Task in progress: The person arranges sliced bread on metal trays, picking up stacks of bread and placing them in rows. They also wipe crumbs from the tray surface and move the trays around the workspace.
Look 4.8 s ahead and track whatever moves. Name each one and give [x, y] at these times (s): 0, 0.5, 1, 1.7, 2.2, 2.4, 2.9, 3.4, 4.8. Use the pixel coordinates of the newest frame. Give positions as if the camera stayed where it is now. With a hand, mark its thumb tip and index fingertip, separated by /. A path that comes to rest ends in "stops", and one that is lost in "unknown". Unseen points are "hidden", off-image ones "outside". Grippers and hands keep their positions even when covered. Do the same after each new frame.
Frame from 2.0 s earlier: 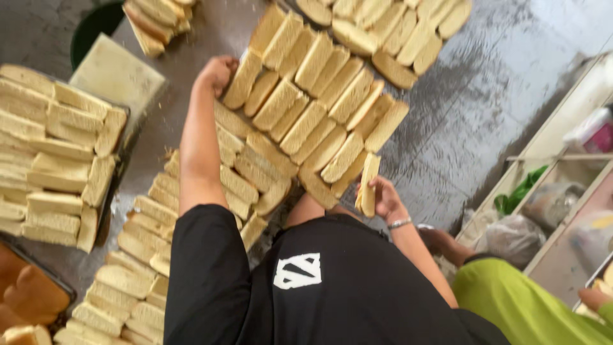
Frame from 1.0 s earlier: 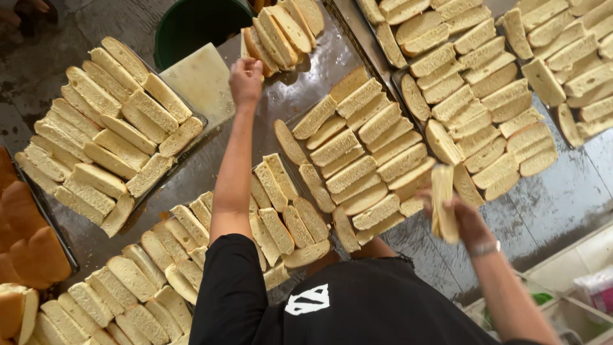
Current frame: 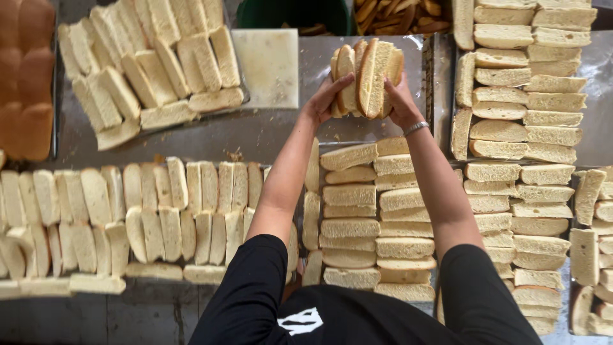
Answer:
stack of sliced bread: [367, 79] [273, 230] outside outside outside outside outside outside hidden
left hand: [351, 77]/[349, 64] [233, 259]/[247, 223] outside outside outside outside outside outside outside
right hand: [383, 78]/[390, 64] [280, 231]/[285, 197] outside outside outside outside outside outside outside

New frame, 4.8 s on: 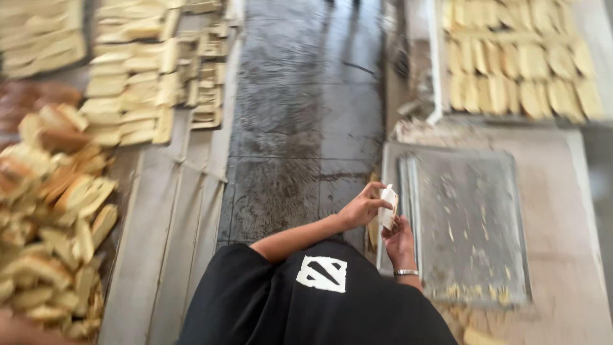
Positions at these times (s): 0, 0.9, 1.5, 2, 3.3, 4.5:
white plastic scraper: [388, 208] [365, 218] [409, 234] [332, 141] [300, 138] [409, 224]
left hand: [376, 210]/[390, 207] [355, 227]/[357, 218] [368, 166]/[370, 157] [314, 121]/[314, 109] [287, 130]/[290, 128] [411, 226]/[415, 210]
right hand: [405, 214]/[395, 213] [368, 242]/[370, 244] [389, 236]/[391, 237] [320, 155]/[319, 157] [299, 153]/[302, 154] [432, 306]/[436, 311]

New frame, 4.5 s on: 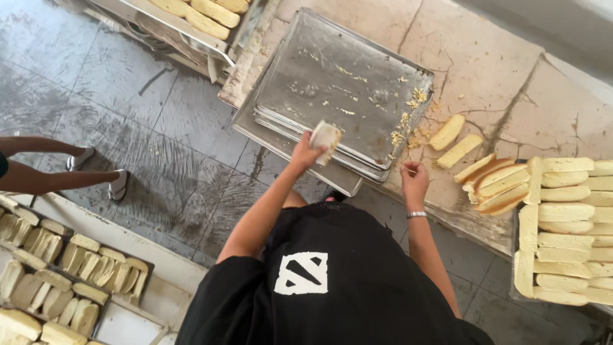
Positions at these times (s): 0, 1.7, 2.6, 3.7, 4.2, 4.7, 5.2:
white plastic scraper: [326, 140] [339, 97] [387, 139] [380, 64] [418, 118] [445, 100] [445, 100]
left hand: [325, 147]/[313, 133] [339, 106]/[329, 83] [385, 148]/[384, 121] [376, 79]/[377, 64] [412, 128]/[416, 102] [420, 145]/[429, 130] [407, 169]/[408, 165]
right hand: [401, 166]/[406, 164] [383, 176]/[400, 149] [383, 171]/[401, 149] [383, 171]/[402, 151] [395, 168]/[403, 166] [405, 175]/[410, 169] [407, 183]/[409, 179]

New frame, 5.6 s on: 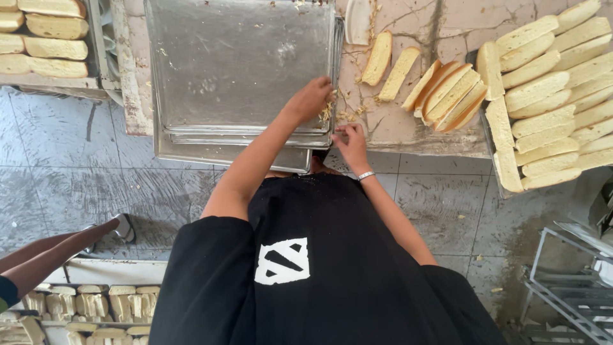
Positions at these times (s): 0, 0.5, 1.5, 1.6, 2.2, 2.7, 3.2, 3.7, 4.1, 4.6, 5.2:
left hand: [332, 101]/[333, 91] [318, 121]/[324, 113] [325, 112]/[329, 106] [326, 115]/[331, 109] [332, 93]/[334, 82] [194, 11]/[187, 1] [277, 10]/[281, 3] [332, 15]/[338, 10] [303, 15]/[307, 14] [254, 25]/[260, 14] [300, 124]/[311, 118]
right hand: [335, 138]/[339, 132] [330, 133]/[335, 127] [341, 134]/[343, 127] [339, 135]/[343, 129] [326, 137]/[334, 121] [326, 136]/[335, 116] [326, 136]/[334, 117] [325, 136]/[335, 117] [325, 136]/[334, 116] [326, 136]/[341, 117] [326, 136]/[341, 118]

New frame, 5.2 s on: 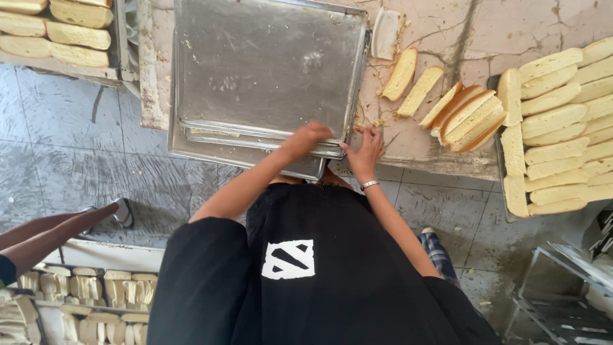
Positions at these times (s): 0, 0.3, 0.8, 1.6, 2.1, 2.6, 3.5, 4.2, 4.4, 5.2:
stack of sliced bread: [466, 118] [466, 118] [466, 118] [466, 118] [471, 119] [466, 114] [362, 112] [271, 97] [258, 90] [258, 90]
long bread slice: hidden hidden hidden hidden hidden hidden hidden [328, 103] [334, 100] [358, 23]
long bread slice: hidden hidden hidden hidden hidden hidden hidden hidden [328, 99] [343, 71]
left hand: [316, 133]/[328, 129] [305, 131]/[314, 117] [399, 97]/[394, 86] [427, 94]/[414, 76] [429, 99]/[420, 82] [446, 97]/[436, 89] [341, 106]/[344, 80] [225, 77]/[224, 74] [214, 64]/[211, 59] [329, 61]/[334, 55]
right hand: [341, 147]/[357, 131] [341, 146]/[354, 138] [416, 167]/[422, 165] [486, 136]/[490, 139] [481, 128]/[490, 132] [472, 125]/[480, 130] [369, 118]/[395, 113] [333, 107]/[343, 103] [340, 103]/[352, 99] [366, 33]/[377, 25]

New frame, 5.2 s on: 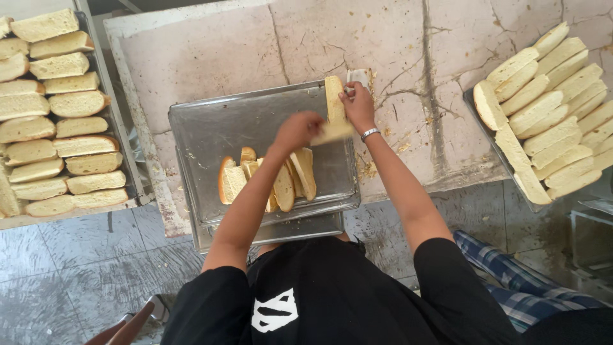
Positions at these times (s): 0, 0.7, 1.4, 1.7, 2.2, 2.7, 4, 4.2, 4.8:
long bread slice: [331, 132] [316, 102] [318, 96] hidden hidden hidden [318, 101] stops
split bread roll: [304, 172] [304, 174] [297, 100] [301, 104] [300, 105] [300, 104] [292, 104] stops
pair of bread slices: [284, 187] [284, 187] [284, 187] [284, 187] [284, 187] [284, 187] [284, 187] [284, 187] [257, 135]
long bread slice: hidden hidden [303, 170] [303, 170] [303, 170] [303, 170] [303, 170] [303, 170] [304, 184]
left hand: [318, 132]/[320, 125] [291, 177]/[312, 157] [301, 112]/[298, 119] [295, 120]/[292, 120] [299, 97]/[284, 82] [295, 83]/[286, 75] [285, 106]/[270, 89] [285, 148]/[275, 125] [243, 128]/[240, 120]
right hand: [341, 95]/[348, 86] [321, 109]/[320, 95] [315, 102]/[313, 85] [304, 104]/[308, 82] [302, 115]/[309, 85] [304, 120]/[309, 90] [303, 117]/[304, 98] [299, 131]/[296, 114] [305, 169]/[306, 160]

